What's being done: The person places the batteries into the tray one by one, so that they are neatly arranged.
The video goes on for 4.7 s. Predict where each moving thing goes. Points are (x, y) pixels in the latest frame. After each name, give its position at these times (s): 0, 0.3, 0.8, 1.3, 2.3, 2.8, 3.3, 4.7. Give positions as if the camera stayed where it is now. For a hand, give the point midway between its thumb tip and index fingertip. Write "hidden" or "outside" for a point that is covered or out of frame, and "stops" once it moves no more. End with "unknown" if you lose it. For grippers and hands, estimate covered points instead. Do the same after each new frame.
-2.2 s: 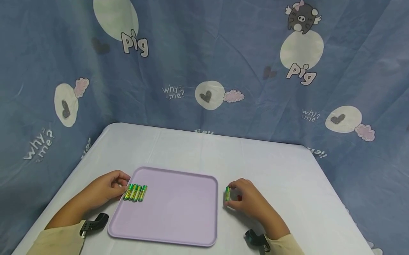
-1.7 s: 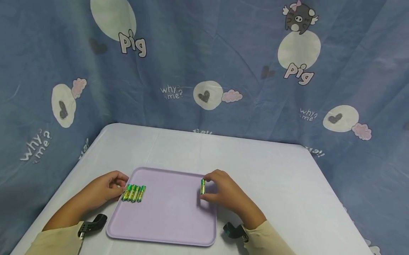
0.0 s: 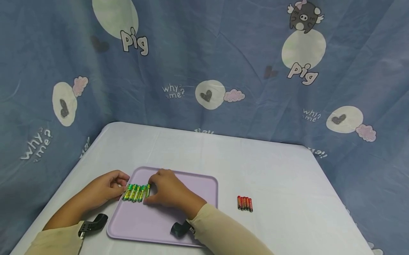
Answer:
red and black battery: (239, 203) (239, 203) (239, 203) (239, 203) (239, 203) (239, 203) (237, 201) (192, 182)
right hand: (141, 193) (140, 195) (141, 191) (171, 186) (225, 198) (231, 203) (230, 201) (185, 183)

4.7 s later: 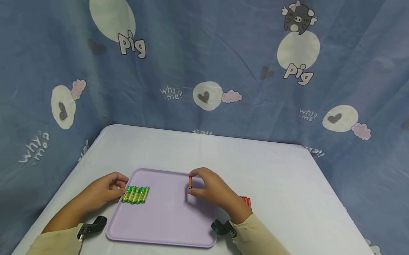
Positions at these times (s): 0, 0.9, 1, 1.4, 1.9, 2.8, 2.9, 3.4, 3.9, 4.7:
red and black battery: (190, 183) (153, 188) (150, 190) (146, 190) (149, 194) stops
right hand: (183, 184) (146, 188) (143, 191) (139, 193) (142, 196) (151, 188) (159, 187) (207, 184) (230, 196) (234, 203)

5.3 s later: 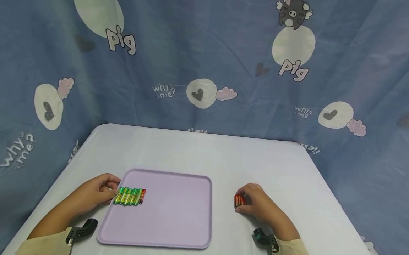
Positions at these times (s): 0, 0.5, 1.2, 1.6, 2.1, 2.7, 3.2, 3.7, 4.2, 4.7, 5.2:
red and black battery: (239, 200) (234, 193) (205, 183) (182, 180) (162, 183) (144, 192) (143, 194) (144, 194) stops
right hand: (229, 201) (224, 194) (197, 184) (174, 183) (154, 186) (136, 195) (135, 199) (135, 198) (135, 196) (153, 194) (187, 186)

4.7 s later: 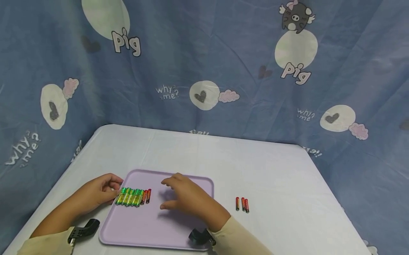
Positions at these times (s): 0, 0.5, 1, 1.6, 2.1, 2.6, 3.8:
red and black battery: (237, 203) (237, 203) (237, 203) (237, 203) (238, 203) (236, 199) (184, 184)
right hand: (156, 194) (190, 187) (217, 190) (227, 203) (230, 203) (229, 200) (178, 186)

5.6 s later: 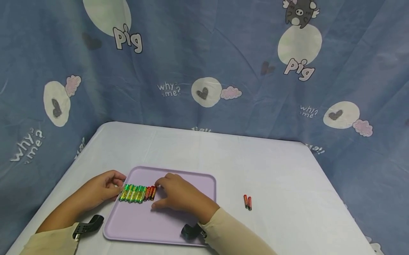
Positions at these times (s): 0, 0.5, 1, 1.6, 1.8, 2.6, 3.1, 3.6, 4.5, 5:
red and black battery: (250, 203) (250, 203) (250, 203) (250, 203) (250, 203) (249, 203) (249, 201) (249, 199) (222, 182) (200, 181)
right hand: (149, 196) (171, 189) (203, 183) (230, 189) (236, 193) (239, 203) (240, 202) (239, 199) (213, 183) (190, 183)

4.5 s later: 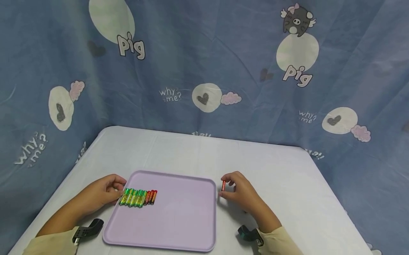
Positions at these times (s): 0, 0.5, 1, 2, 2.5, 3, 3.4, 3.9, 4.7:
red and black battery: (223, 186) (200, 185) (179, 186) (159, 196) stops
right hand: (214, 187) (191, 187) (171, 188) (152, 199) (150, 199) (161, 199) (187, 194) (218, 191) (237, 205)

